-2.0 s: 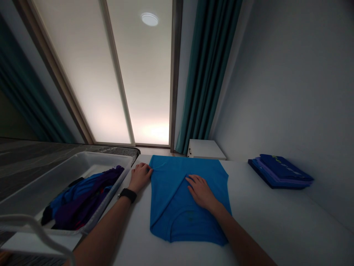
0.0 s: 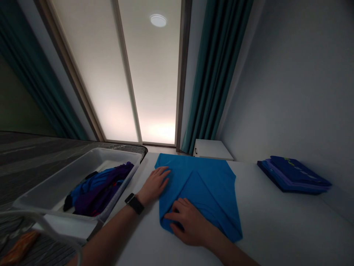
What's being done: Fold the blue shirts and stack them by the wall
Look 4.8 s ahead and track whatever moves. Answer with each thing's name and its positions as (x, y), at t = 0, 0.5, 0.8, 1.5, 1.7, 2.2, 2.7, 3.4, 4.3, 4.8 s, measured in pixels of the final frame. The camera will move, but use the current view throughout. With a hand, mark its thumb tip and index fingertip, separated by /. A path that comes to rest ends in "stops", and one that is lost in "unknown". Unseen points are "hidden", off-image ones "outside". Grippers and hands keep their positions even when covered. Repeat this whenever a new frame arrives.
left hand: (168, 178)/(172, 172) (162, 212)/(172, 196) (163, 216)/(173, 199) (163, 216)/(173, 198) (162, 222)/(173, 204) (159, 210)/(167, 194) (165, 177)/(167, 167) (168, 180)/(168, 170) (166, 180)/(165, 169) (160, 178)/(162, 168)
right hand: (171, 227)/(165, 221) (169, 241)/(160, 225) (172, 229)/(164, 220) (178, 202)/(176, 187) (178, 195)/(178, 183) (181, 179)/(184, 170) (173, 176)/(172, 168) (169, 163)/(168, 161) (166, 172)/(167, 163) (165, 172)/(167, 163)

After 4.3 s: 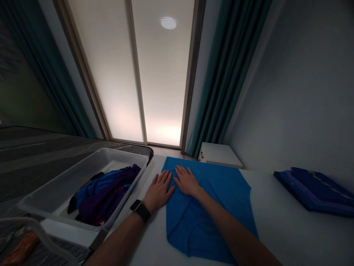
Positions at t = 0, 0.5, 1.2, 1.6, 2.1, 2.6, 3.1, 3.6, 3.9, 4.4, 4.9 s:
bright blue T-shirt: (207, 198) (208, 198) (208, 198) (207, 198) (207, 198) (206, 199) (209, 202) (209, 205) (207, 204) (206, 203) (207, 212)
left hand: (175, 187)/(173, 174) (168, 184)/(169, 174) (172, 187)/(173, 175) (180, 202)/(179, 184) (189, 219)/(193, 195) (191, 221)/(195, 197) (199, 239)/(205, 211) (197, 244)/(204, 216) (194, 209)/(197, 189) (191, 201)/(193, 184) (191, 211)/(193, 191)
right hand: (174, 177)/(175, 168) (173, 178)/(175, 167) (172, 205)/(174, 186) (190, 198)/(192, 184) (207, 195)/(207, 183) (221, 223)/(222, 202) unknown

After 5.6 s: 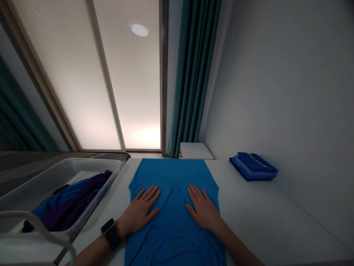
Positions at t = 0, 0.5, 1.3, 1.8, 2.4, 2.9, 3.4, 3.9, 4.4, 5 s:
bright blue T-shirt: (175, 206) (174, 204) (175, 207) (175, 206) (175, 205) (175, 206) (175, 202) (176, 202) (176, 201) (175, 197)
left hand: (158, 210)/(162, 191) (161, 190)/(164, 177) (158, 186)/(160, 176) (157, 186)/(159, 177) (150, 181)/(149, 182) (150, 182)/(151, 181) (150, 181)/(153, 178) (142, 159)/(145, 156) (144, 159)/(145, 158) (144, 160)/(147, 158)
right hand: (186, 203)/(188, 187) (186, 184)/(186, 177) (190, 181)/(191, 174) unknown

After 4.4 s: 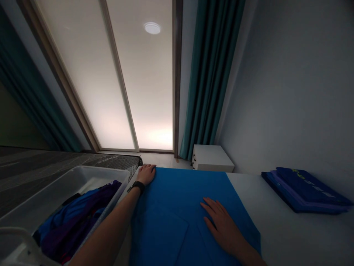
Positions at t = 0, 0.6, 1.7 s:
left hand: (155, 168)/(157, 166) (155, 169)/(158, 166) (161, 175)/(164, 174)
right hand: (204, 216)/(200, 204) (172, 193)/(168, 188) (172, 194)/(166, 184)

